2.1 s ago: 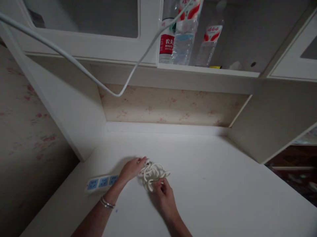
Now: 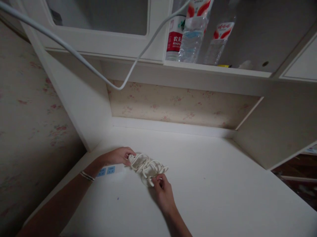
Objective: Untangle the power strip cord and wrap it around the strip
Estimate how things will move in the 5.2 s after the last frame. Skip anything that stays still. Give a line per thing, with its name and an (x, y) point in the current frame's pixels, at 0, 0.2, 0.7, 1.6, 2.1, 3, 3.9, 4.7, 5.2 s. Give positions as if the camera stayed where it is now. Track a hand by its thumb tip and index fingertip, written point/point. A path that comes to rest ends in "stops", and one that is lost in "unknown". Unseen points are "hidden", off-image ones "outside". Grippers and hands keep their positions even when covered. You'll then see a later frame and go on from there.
white power strip with cord: (145, 167) (146, 167) (151, 168) (155, 165) (157, 163) (155, 164) stops
left hand: (132, 166)/(138, 157) (135, 169)/(136, 162) (146, 177)/(145, 174) (155, 174)/(155, 170) (152, 173)/(154, 166) (151, 172)/(152, 172) (151, 174)/(153, 169) (152, 176)/(150, 167) (146, 170)/(148, 164)
right hand: (155, 179)/(156, 183) (161, 177)/(158, 175) (160, 177)/(170, 167) (156, 179)/(153, 176) unknown

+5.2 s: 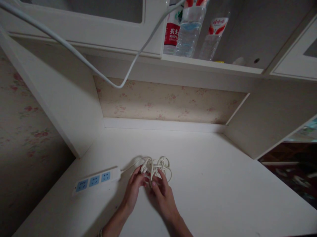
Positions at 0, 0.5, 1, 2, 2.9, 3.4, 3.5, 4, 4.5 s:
white power strip with cord: (153, 168) (153, 168) (151, 170) (152, 174) (165, 174) (165, 178) (168, 175) (174, 173) (170, 177)
left hand: (145, 173)/(147, 166) (149, 175)/(146, 167) (142, 169)/(145, 165) (143, 171)/(141, 165) (155, 184)/(158, 174) (157, 190)/(162, 183) (157, 189)/(161, 182) (157, 181)/(156, 176) (168, 177)/(167, 172)
right hand: (155, 182)/(157, 169) (152, 185)/(152, 172) (148, 192)/(143, 180) (160, 178)/(158, 173) (186, 164)/(180, 161) (168, 166)/(171, 167) (172, 159)/(174, 163) (191, 156)/(189, 161) (190, 160)/(187, 165)

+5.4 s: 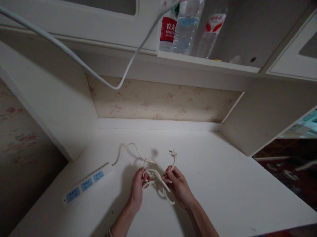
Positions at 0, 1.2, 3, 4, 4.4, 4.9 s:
white power strip with cord: (154, 178) (152, 176) (157, 182) (165, 177) (168, 178) (164, 174)
left hand: (146, 169)/(147, 176) (150, 173)/(151, 170) (152, 172)/(154, 175) (165, 184)/(163, 191) (157, 175)/(160, 177) (168, 189)/(169, 185)
right hand: (169, 170)/(167, 173) (155, 181)/(157, 182) (160, 162)/(159, 161) (159, 147)/(157, 144) (137, 173)/(131, 175) (129, 179)/(122, 177)

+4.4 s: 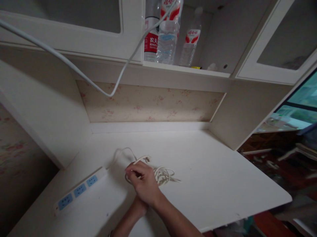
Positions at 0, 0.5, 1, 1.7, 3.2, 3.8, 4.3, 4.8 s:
white power strip with cord: (158, 174) (156, 173) (154, 174) (151, 169) (152, 177) (152, 175) (149, 170) (150, 172)
left hand: (149, 174)/(153, 175) (160, 186)/(162, 183) (162, 189)/(164, 194) (155, 179)/(155, 186) (147, 176)/(147, 187) (142, 172)/(144, 175) (144, 174)/(146, 178) (145, 173)/(145, 174)
right hand: (129, 172)/(123, 175) (123, 180)/(116, 178) (118, 192)/(114, 192) (142, 177)/(137, 176) (160, 179)/(165, 181) (172, 170)/(177, 175) (150, 179)/(150, 183) (161, 165)/(159, 172)

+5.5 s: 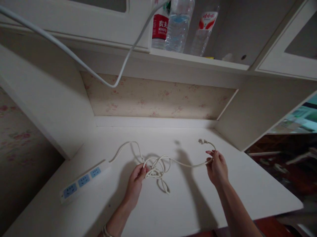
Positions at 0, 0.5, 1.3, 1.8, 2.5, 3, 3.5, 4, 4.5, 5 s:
white power strip with cord: (155, 169) (155, 156) (156, 165) (157, 161) (160, 164) (159, 166) (161, 165) (163, 166) (155, 165) (153, 167)
left hand: (146, 168)/(148, 166) (149, 174)/(155, 169) (159, 183)/(165, 178) (171, 163)/(168, 168) (166, 164)/(164, 169) (158, 158)/(158, 162) (155, 163)/(158, 163) (159, 169)/(161, 164) (146, 156)/(148, 155) (145, 160)/(147, 158)
right hand: (215, 150)/(212, 151) (214, 158)/(215, 160) (204, 164)/(203, 165) (203, 172)/(205, 168) (168, 169)/(170, 163) (179, 169)/(179, 165) (187, 167)/(185, 165) (183, 170)/(180, 164) (189, 178)/(181, 171) (174, 171)/(174, 171)

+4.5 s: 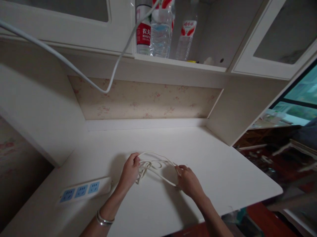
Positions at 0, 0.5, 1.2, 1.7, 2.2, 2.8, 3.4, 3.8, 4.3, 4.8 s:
white power strip with cord: (148, 165) (145, 168) (149, 167) (168, 155) (162, 177) (158, 174) (158, 171) (150, 166) stops
left hand: (138, 157)/(141, 156) (137, 161)/(139, 159) (136, 171)/(139, 170) (117, 162)/(120, 164) (116, 157)/(118, 158) (122, 164)/(119, 160) (165, 190)/(167, 191) (145, 172)/(146, 173) (144, 175)/(148, 176) (151, 180)/(154, 176)
right hand: (181, 176)/(173, 170) (166, 169)/(166, 171) (201, 143)/(201, 141) (226, 156)/(226, 151) (199, 157)/(201, 156) (195, 152)/(195, 150) (198, 162)/(194, 155) (178, 172)/(175, 172) (168, 173)/(166, 172) (156, 175)/(151, 172)

